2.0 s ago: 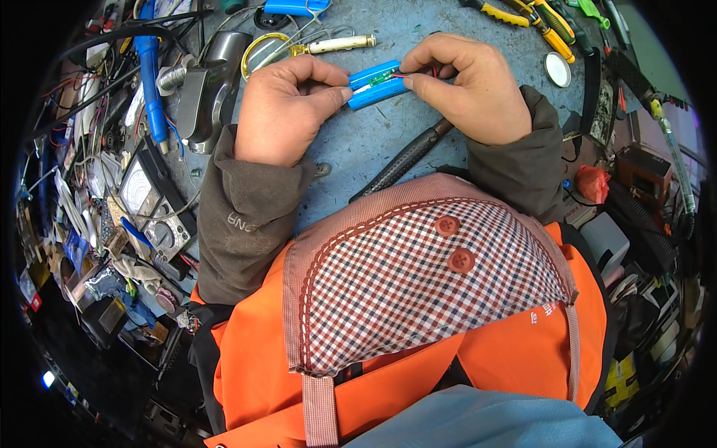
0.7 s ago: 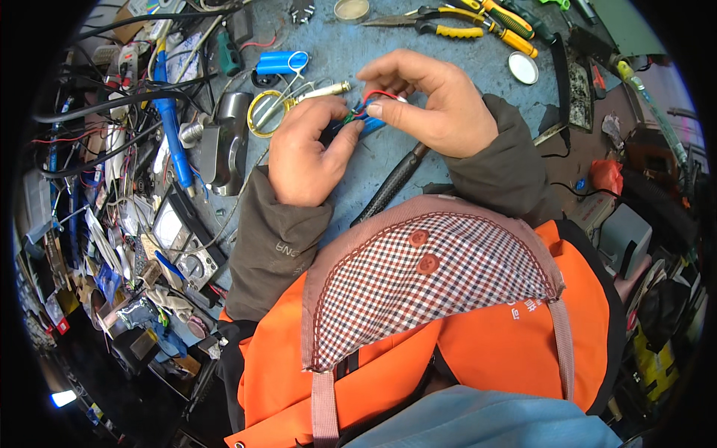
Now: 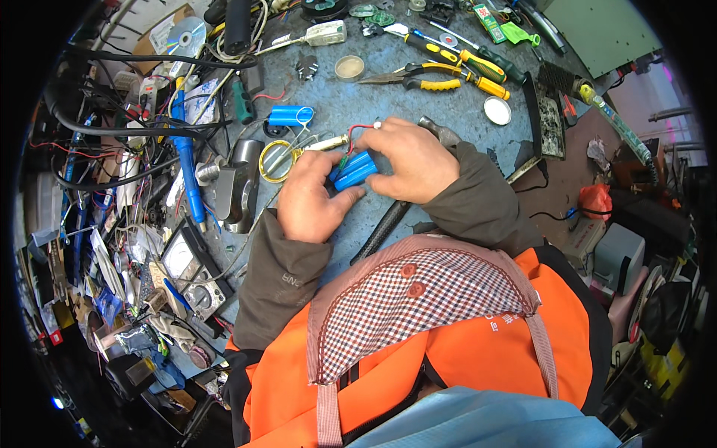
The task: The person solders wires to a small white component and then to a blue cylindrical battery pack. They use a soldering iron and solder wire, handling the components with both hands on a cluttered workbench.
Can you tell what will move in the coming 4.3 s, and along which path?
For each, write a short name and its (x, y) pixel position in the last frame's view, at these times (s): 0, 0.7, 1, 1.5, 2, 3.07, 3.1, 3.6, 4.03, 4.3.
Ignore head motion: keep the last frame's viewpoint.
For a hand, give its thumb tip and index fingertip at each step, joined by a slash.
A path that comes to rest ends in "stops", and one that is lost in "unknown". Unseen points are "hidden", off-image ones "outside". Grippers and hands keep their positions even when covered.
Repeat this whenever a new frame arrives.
blue two-cell battery pack with wired circuit board: (353, 171) (336, 153) (317, 165) (317, 169) (322, 173) (323, 167) (324, 168) (323, 166) (316, 161) (311, 161)
dark green insulating strip: hidden (345, 160) (325, 171) (327, 178) (331, 178) (330, 176) (330, 177) (327, 179) (326, 178) (333, 196)
left hand: (355, 190)/(341, 159) (324, 157)/(343, 148) (285, 145)/(329, 154) (292, 157)/(330, 155) (301, 156)/(334, 155) (299, 147)/(339, 156) (299, 146)/(339, 156) (297, 146)/(334, 156) (287, 141)/(331, 142) (281, 141)/(323, 140)
right hand: (374, 177)/(365, 153) (353, 141)/(339, 125) (341, 159)/(332, 144) (340, 166)/(337, 152) (342, 164)/(344, 152) (342, 167)/(346, 151) (341, 167)/(344, 149) (345, 167)/(342, 157) (349, 184)/(344, 175) (353, 199)/(352, 198)

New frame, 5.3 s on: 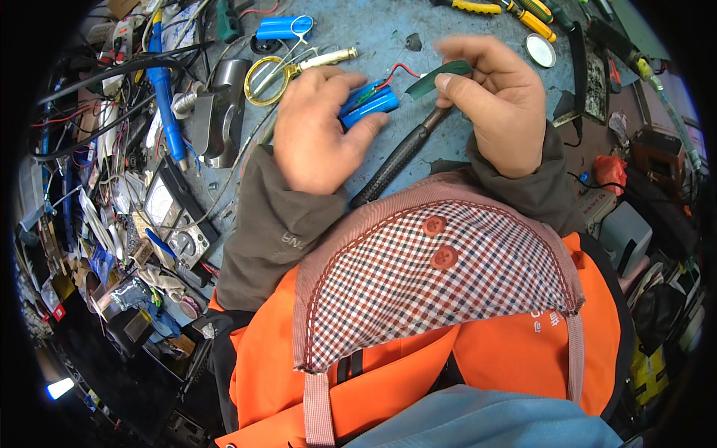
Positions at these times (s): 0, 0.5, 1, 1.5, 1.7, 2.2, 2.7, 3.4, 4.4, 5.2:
dark green insulating strip: (437, 78) (399, 77) (345, 109) (376, 102) (367, 103) (363, 110) stops
left hand: (375, 117)/(361, 82) (362, 118)/(355, 90) (361, 116)/(351, 96) (349, 117)/(342, 105) (352, 121)/(343, 103) (362, 127)/(343, 78) (362, 126)/(348, 85) (363, 126)/(350, 92) (363, 129)/(352, 103) (363, 129)/(352, 104)
right hand: (440, 76)/(443, 63) (420, 72)/(413, 69) (380, 107)/(369, 93) (394, 97)/(388, 83) (383, 99)/(379, 90) (376, 100)/(375, 98) (374, 99)/(370, 93) (370, 102)/(369, 93) (373, 101)/(370, 87) (373, 101)/(371, 86)

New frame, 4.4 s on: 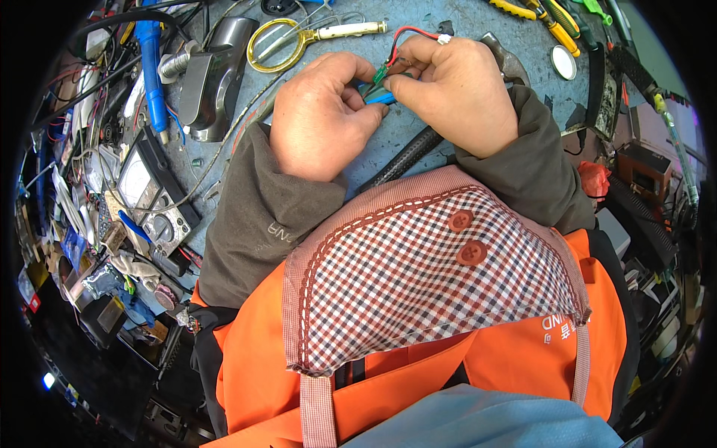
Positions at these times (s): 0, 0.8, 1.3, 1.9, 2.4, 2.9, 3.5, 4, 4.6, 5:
blue two-cell battery pack with wired circuit board: (379, 91) (379, 91) (387, 85) stops
dark green insulating strip: (376, 92) (377, 91) (397, 80) (394, 85) (392, 86) (393, 85) (393, 85) (391, 85) (382, 90) (376, 94)
right hand: (396, 83)/(391, 67) (395, 82)/(393, 66) (398, 79)/(401, 51) (415, 63)/(408, 59) (411, 67)/(405, 59) (414, 70)/(408, 58) (414, 70)/(409, 61) (413, 73)/(408, 63) (379, 88)/(401, 64) (389, 86)/(403, 68)

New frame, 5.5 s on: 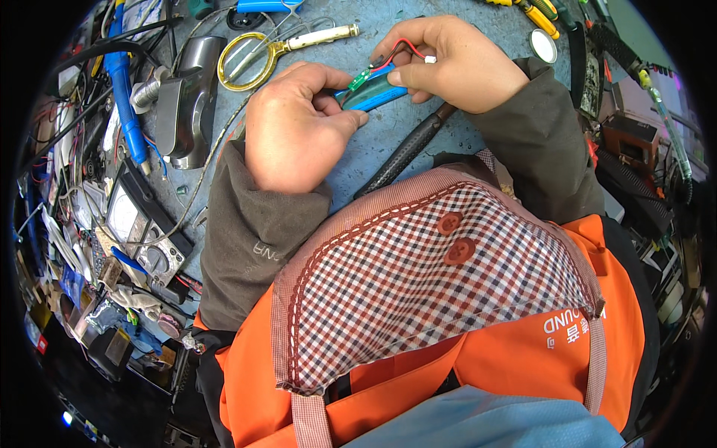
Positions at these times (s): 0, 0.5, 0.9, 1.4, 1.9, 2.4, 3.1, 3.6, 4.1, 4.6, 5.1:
blue two-cell battery pack with wired circuit board: (372, 88) (369, 89) (372, 90) (367, 89) (365, 86) (368, 87) (369, 56) (359, 59) (361, 62) (359, 60) (352, 61)
dark green insulating strip: (371, 91) (372, 91) (372, 92) (355, 101) (359, 95) (370, 88) (369, 61) (358, 63) hidden hidden hidden
left hand: (357, 115)/(347, 84) (359, 118)/(347, 92) (356, 116)/(347, 90) (361, 112)/(341, 75) (359, 116)/(340, 79) (357, 117)/(349, 77) (358, 104)/(337, 57) (348, 96)/(341, 72) (350, 80)/(358, 58) (363, 70)/(349, 34) (362, 75)/(357, 38)
right hand: (381, 79)/(379, 66) (364, 92)/(381, 67) (392, 73)/(385, 64) (371, 87)/(392, 65) (380, 87)/(382, 61) (409, 78)/(386, 41) (388, 61)/(371, 22) (378, 67)/(365, 39) (375, 71)/(361, 46) (376, 69)/(360, 48) (375, 56)/(368, 50)

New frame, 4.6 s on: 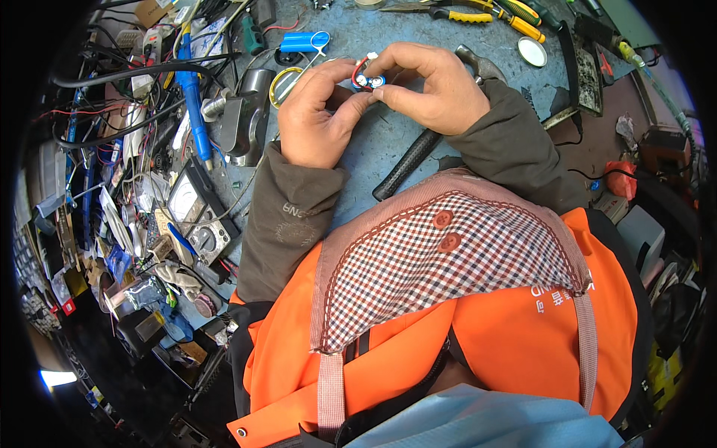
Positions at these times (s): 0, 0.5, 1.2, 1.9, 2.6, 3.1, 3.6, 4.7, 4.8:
blue two-cell battery pack with wired circuit board: (369, 85) (365, 87) (369, 89) (368, 89) (364, 88) (366, 85) (363, 80) (370, 76) (369, 71)
left hand: (373, 93)/(358, 66) (376, 98)/(369, 70) (374, 96)/(370, 73) (375, 96)/(367, 73) (376, 95)/(370, 73) (376, 92)/(368, 70) (377, 95)/(354, 65) (379, 94)/(375, 73) (385, 95)/(380, 77)
right hand: (382, 91)/(369, 76) (379, 82)/(375, 78) (384, 76)/(371, 75) (375, 76)/(366, 75) (376, 72)/(381, 73) (385, 84)/(369, 68) (384, 80)/(378, 73) (394, 78)/(387, 71) (398, 81)/(390, 75)

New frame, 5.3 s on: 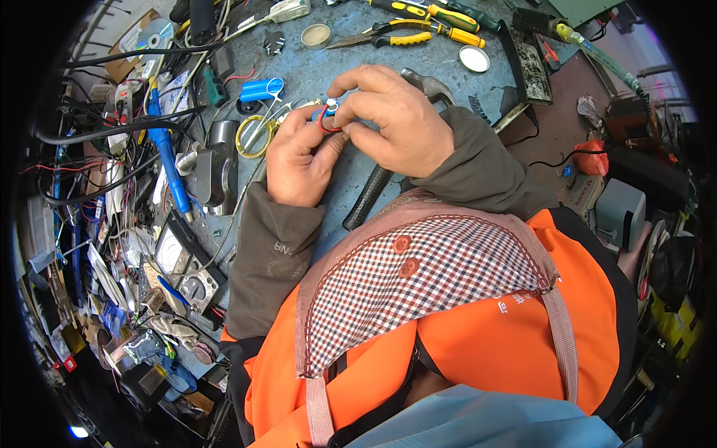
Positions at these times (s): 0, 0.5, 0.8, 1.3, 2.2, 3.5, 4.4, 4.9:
blue two-cell battery pack with wired circuit board: (326, 114) (293, 125) (300, 124) (304, 123) (297, 121) (291, 118) (313, 117) (317, 129)
thin wooden stick: hidden hidden hidden (372, 29) (329, 21) (348, 50) (383, 87) (331, 24)
left hand: (343, 136)/(342, 118) (308, 142)/(306, 120) (308, 143)/(308, 127) (312, 143)/(312, 128) (308, 138)/(308, 122) (316, 129)/(305, 115) (320, 143)/(318, 132) (321, 151)/(321, 135)
right hand: (355, 123)/(344, 119) (398, 63)/(390, 47) (409, 24)/(403, 20) (386, 17)/(382, 16) (342, 11)/(341, 9) (364, 44)/(357, 39) (399, 82)/(391, 79) (349, 18)/(342, 13)

